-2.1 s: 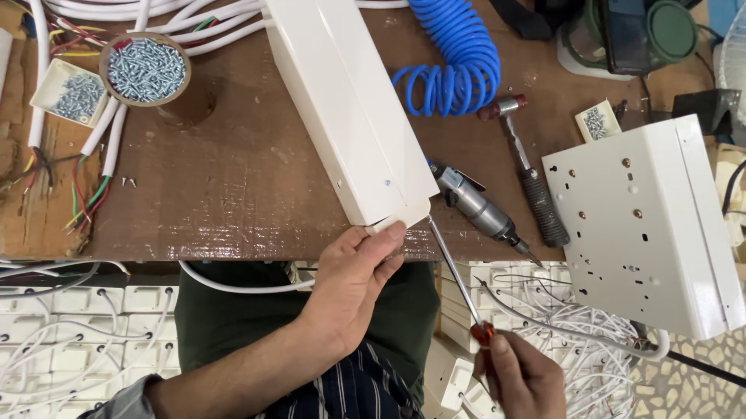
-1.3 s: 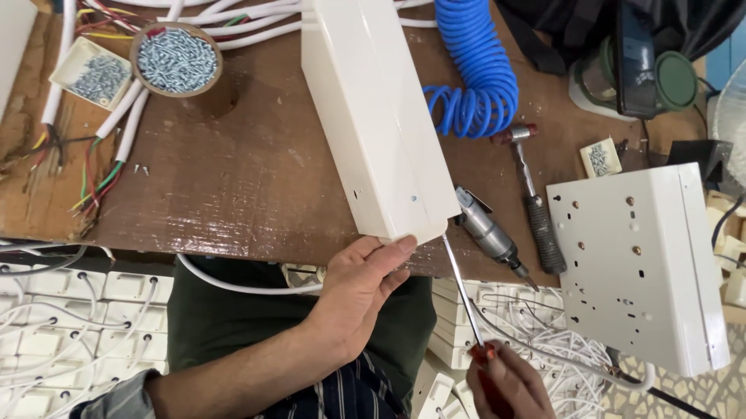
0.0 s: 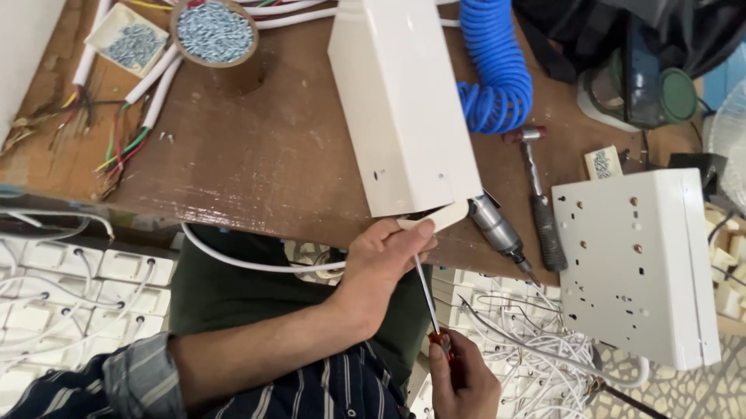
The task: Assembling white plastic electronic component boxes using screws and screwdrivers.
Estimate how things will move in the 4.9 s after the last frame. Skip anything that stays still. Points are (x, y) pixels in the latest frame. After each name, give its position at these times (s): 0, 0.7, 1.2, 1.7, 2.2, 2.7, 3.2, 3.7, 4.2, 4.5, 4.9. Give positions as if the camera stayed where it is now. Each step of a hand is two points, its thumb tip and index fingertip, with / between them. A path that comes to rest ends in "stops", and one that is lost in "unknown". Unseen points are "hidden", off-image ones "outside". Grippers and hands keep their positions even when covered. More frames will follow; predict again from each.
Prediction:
red-handled screwdriver: (436, 326) (435, 326) (429, 328) (430, 330) (424, 332) (422, 324) (445, 313) (441, 303) (429, 309) (444, 304) (424, 312)
white electronics box: (402, 105) (408, 105) (406, 110) (406, 110) (406, 110) (406, 110) (372, 74) (362, 62) stops
small white terminal cover with cable: (438, 216) (424, 216) (434, 223) (437, 221) (433, 225) (460, 234) (478, 225) (474, 212) (468, 211) stops
left hand: (423, 227)/(427, 229) (419, 235)/(426, 225) (412, 250)/(423, 255) (414, 247)/(423, 252) (413, 248)/(419, 254) (464, 132)/(453, 116) (461, 171)/(467, 137) (460, 145)/(458, 121) (456, 145)/(456, 119) stops
right hand: (436, 347)/(445, 333) (438, 350)/(438, 341) (430, 358)/(431, 345) (451, 348)/(419, 358) (426, 360)/(433, 347) (436, 353)/(430, 346) (451, 347)/(458, 330) (445, 340)/(462, 325) (451, 335)/(434, 334) (459, 340)/(452, 333) (448, 326)/(429, 342)

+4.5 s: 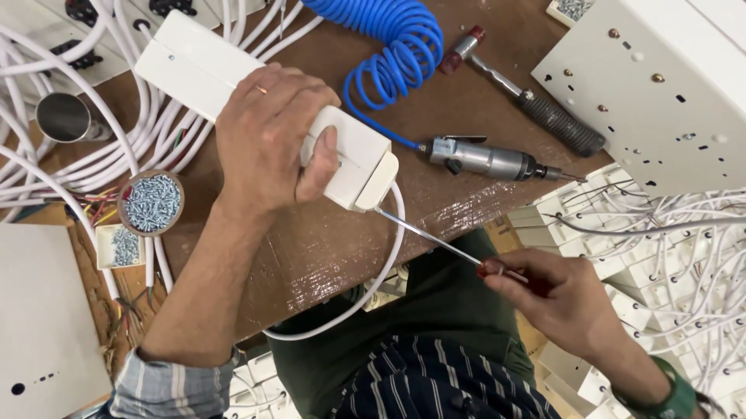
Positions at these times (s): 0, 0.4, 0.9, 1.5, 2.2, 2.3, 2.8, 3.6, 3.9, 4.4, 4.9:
red-handled screwdriver: (466, 256) (464, 271) (464, 272) (467, 265) (469, 274) (471, 273) (472, 266) (470, 268) (510, 244) (503, 221) (496, 233)
white electronics box: (262, 109) (264, 110) (269, 106) (273, 109) (281, 108) (282, 110) (282, 110) (279, 106) stops
right hand: (495, 283)/(494, 277) (491, 270)/(488, 293) (495, 292)/(480, 297) (501, 270)/(489, 292) (499, 278)/(478, 293) (497, 290)/(485, 286) (496, 271)/(491, 285) (491, 276)/(486, 289) (531, 273)/(529, 269) (528, 257)/(540, 228) (530, 246)/(516, 256)

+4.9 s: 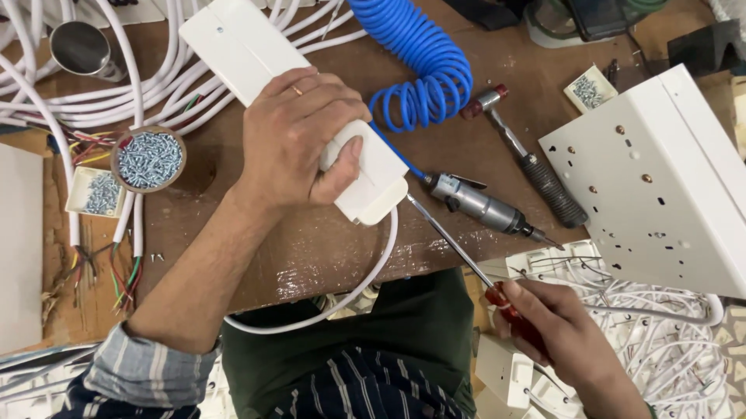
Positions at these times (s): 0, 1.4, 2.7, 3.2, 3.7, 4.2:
red-handled screwdriver: (480, 275) (483, 260) (490, 252) (471, 263) (480, 256) (488, 255)
white electronics box: (294, 102) (292, 129) (279, 128) (279, 127) (280, 122) (273, 123)
small white terminal cover with cable: (384, 201) (365, 202) (356, 199) stops
left hand: (357, 143)/(358, 118) (339, 142)/(336, 124) (339, 139)/(326, 123) (339, 138)/(328, 119) stops
right hand: (509, 293)/(494, 300) (506, 289)/(504, 276) (516, 283)/(512, 272) (503, 283)/(488, 283) (514, 277)/(497, 291) (506, 284)/(504, 281)

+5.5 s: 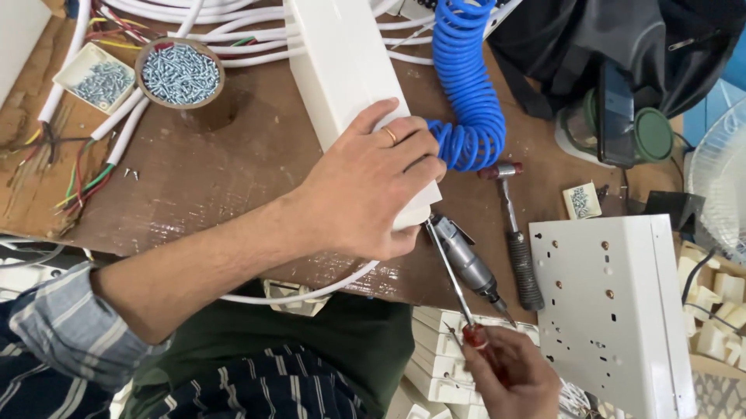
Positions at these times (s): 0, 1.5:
left hand: (408, 229)/(432, 169) (407, 206)/(431, 179)

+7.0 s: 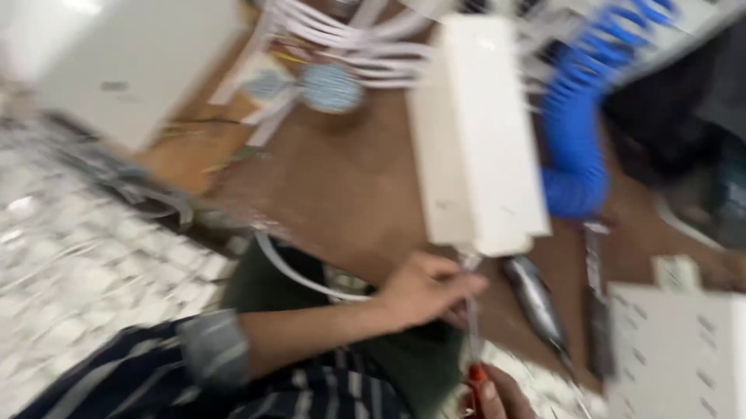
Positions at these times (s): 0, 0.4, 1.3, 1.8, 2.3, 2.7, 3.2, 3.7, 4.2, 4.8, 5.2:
left hand: (480, 284)/(478, 294) (478, 276)/(481, 294) (475, 266)/(486, 280) (472, 260)/(483, 276) (466, 269)/(481, 248) (462, 270)/(477, 250) stops
right hand: (511, 384)/(475, 359) (465, 384)/(489, 370) (477, 385)/(496, 364) (476, 392)/(490, 366) (468, 381)/(492, 364) (480, 391)/(478, 369) (494, 386)/(470, 365) (490, 386)/(466, 367) (477, 385)/(471, 368) (480, 385)/(500, 371) (472, 380)/(501, 368)

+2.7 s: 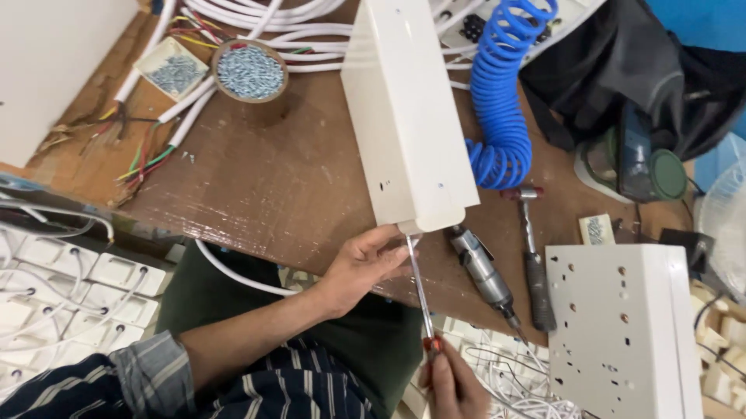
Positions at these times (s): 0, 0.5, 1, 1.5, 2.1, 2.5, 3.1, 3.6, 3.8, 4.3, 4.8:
red-handled screwdriver: (428, 324) (426, 326) (425, 324) (429, 326) (434, 326) (439, 324) (427, 328) (434, 329) (435, 335) (436, 330) (414, 308)
left hand: (402, 252)/(415, 229) (402, 251)/(416, 233) (399, 248)/(412, 228) (402, 251)/(415, 228) (402, 250)/(416, 230) (400, 248)/(414, 229) (402, 247)/(416, 230) (407, 250)/(420, 245) (408, 253)/(421, 244) (378, 242)/(394, 242) (170, 92)/(168, 77)
right hand: (440, 362)/(436, 342) (452, 355)/(428, 340) (447, 356)/(425, 343) (437, 357)/(430, 342) (434, 358)/(452, 340) (429, 355)/(454, 337) (437, 354)/(438, 335) (424, 356)/(450, 347) (426, 364)/(452, 354) (424, 347)/(448, 334) (414, 334)/(431, 320)

